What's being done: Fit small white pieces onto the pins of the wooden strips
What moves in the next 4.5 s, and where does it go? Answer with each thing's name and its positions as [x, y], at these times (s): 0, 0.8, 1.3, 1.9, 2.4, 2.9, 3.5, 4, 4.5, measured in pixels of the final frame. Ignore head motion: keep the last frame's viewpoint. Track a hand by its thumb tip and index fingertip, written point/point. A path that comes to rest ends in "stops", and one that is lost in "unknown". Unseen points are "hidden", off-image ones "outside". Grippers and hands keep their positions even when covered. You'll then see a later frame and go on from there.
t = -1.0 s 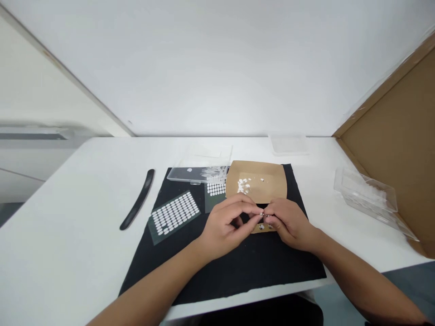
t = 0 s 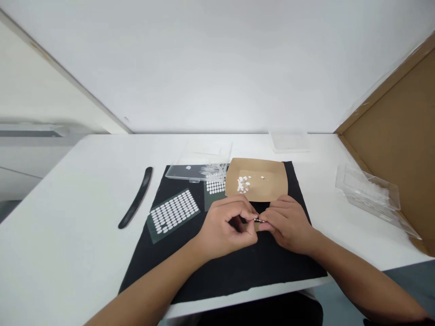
left hand: [252, 222]/[254, 225] [257, 223]/[257, 222] [259, 223]/[257, 223] [259, 226]/[261, 221] [263, 230]/[264, 227] [261, 222]/[264, 216] [261, 218]/[263, 215] [260, 215]/[263, 215] [256, 216]/[263, 215]
right hand: [259, 226]/[264, 225] [264, 218]/[264, 225] [265, 215]/[271, 231] [267, 215]/[273, 232] [266, 227]/[267, 229] [262, 221]/[268, 223] [260, 222]/[267, 222] [263, 216]/[266, 218] [261, 217]/[267, 216]

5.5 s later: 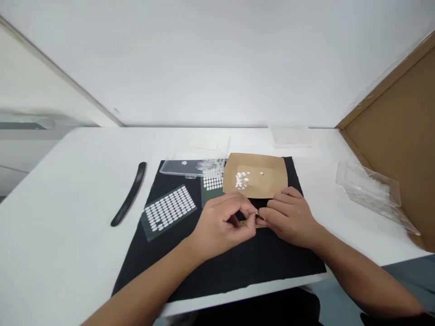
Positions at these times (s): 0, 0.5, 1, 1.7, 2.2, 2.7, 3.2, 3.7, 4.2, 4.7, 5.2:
small metal pin with white top: [258, 216] [259, 216] [258, 216] [259, 220] [258, 218] [259, 214] [261, 207] [259, 213] [259, 214] [255, 227] [252, 225]
left hand: [253, 214]/[255, 218] [254, 216]/[254, 218] [259, 219]/[257, 217] [257, 226]/[255, 222] [248, 207]/[246, 208] [226, 182]/[233, 183] [247, 201]/[251, 188] [263, 216]/[262, 209] [260, 215]/[261, 212] [255, 227]/[259, 229] [253, 225]/[253, 228]
right hand: [256, 218]/[265, 217] [257, 219]/[264, 219] [259, 219]/[263, 221] [260, 218]/[258, 217] [260, 217]/[255, 214] [262, 212]/[256, 211] [264, 207]/[259, 204] [260, 211]/[261, 212] [257, 214]/[260, 211] [257, 237]/[257, 218] [257, 234]/[259, 221]

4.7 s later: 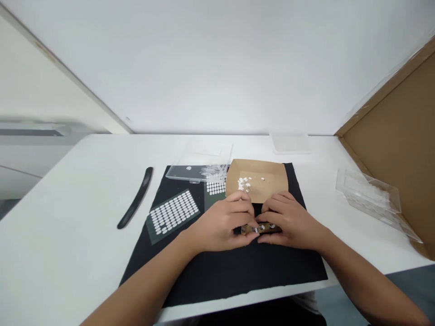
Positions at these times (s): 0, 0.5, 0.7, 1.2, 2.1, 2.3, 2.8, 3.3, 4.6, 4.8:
small metal pin with white top: [262, 227] [262, 227] [263, 226] [263, 227] [269, 223] [269, 219] [267, 222] [266, 221] [265, 214] [265, 214]
left hand: [257, 230]/[261, 232] [255, 228]/[255, 232] [255, 229]/[255, 232] [255, 230]/[255, 230] [262, 246]/[259, 227] [259, 233]/[264, 225] [257, 224]/[268, 221] [260, 226]/[266, 224] [259, 215]/[260, 210] [257, 214]/[261, 212]
right hand: [258, 241]/[259, 222] [259, 238]/[261, 226] [259, 236]/[260, 226] [258, 233]/[261, 227] [265, 224]/[270, 226] [266, 222]/[269, 222] [266, 221]/[271, 224] [264, 223]/[265, 225] [266, 218]/[266, 218] [264, 215]/[267, 216]

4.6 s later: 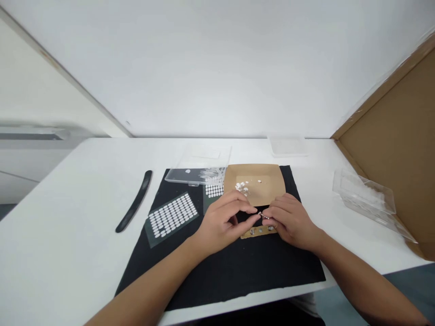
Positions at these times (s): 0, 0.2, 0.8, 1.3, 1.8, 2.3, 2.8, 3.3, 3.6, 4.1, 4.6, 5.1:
left hand: [257, 217]/[258, 212] [255, 217]/[259, 214] [252, 215]/[255, 218] [252, 216]/[254, 217] [250, 221]/[252, 222] [257, 228]/[252, 225] [259, 224]/[257, 223] [258, 223]/[258, 222] [260, 222]/[257, 224] [261, 219]/[257, 226] [252, 204]/[250, 208] [237, 190]/[237, 190]
right hand: [263, 220]/[264, 220] [262, 217]/[264, 218] [261, 218]/[266, 219] [260, 217]/[265, 218] [260, 222]/[262, 225] [261, 225]/[260, 229] [262, 224]/[262, 230] [262, 223]/[262, 227] [262, 223]/[262, 227] [262, 222]/[259, 222] [262, 221]/[256, 219] [262, 217]/[258, 216]

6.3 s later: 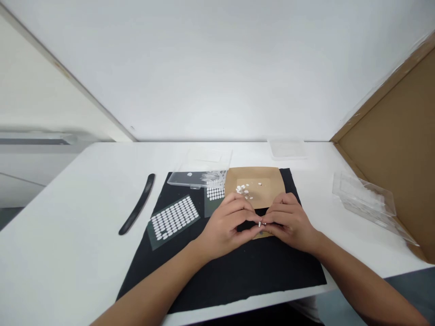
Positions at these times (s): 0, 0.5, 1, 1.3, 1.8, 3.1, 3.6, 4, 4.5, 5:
small metal pin with white top: [261, 224] [260, 228] [261, 232] [262, 231] [262, 232] [262, 234] stops
left hand: [262, 225]/[263, 222] [263, 228]/[261, 228] [262, 230]/[262, 232] [262, 230]/[262, 231] [265, 231]/[263, 233] [260, 235]/[258, 239] [259, 239]/[257, 239] [259, 239]/[256, 240] [271, 244]/[260, 227] [264, 226]/[269, 225]
right hand: [260, 225]/[262, 224] [260, 235]/[260, 230] [269, 242]/[263, 223] [269, 243]/[263, 227] [268, 243]/[264, 228] [267, 239]/[265, 232] [271, 235]/[274, 235] [272, 235]/[273, 237] [269, 230]/[272, 230] [266, 234]/[271, 230]

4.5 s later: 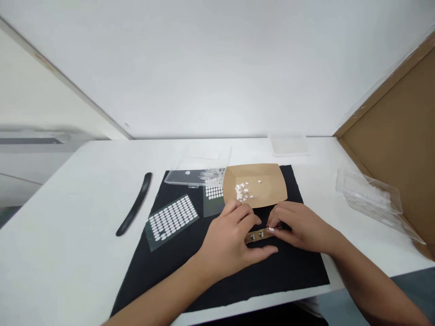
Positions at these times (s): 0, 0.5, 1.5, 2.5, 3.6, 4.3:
small metal pin with white top: [271, 229] [269, 227] [268, 231] [265, 221] [263, 227] [262, 226]
left hand: [273, 245]/[261, 227] [265, 227]/[270, 226] [265, 231]/[265, 232] [260, 218]/[260, 217] [258, 222]/[263, 225] [259, 221]/[263, 224]
right hand: [271, 230]/[274, 230] [267, 236]/[272, 231] [264, 242]/[269, 232] [263, 226]/[269, 227] [262, 234]/[270, 239] [261, 234]/[269, 238]

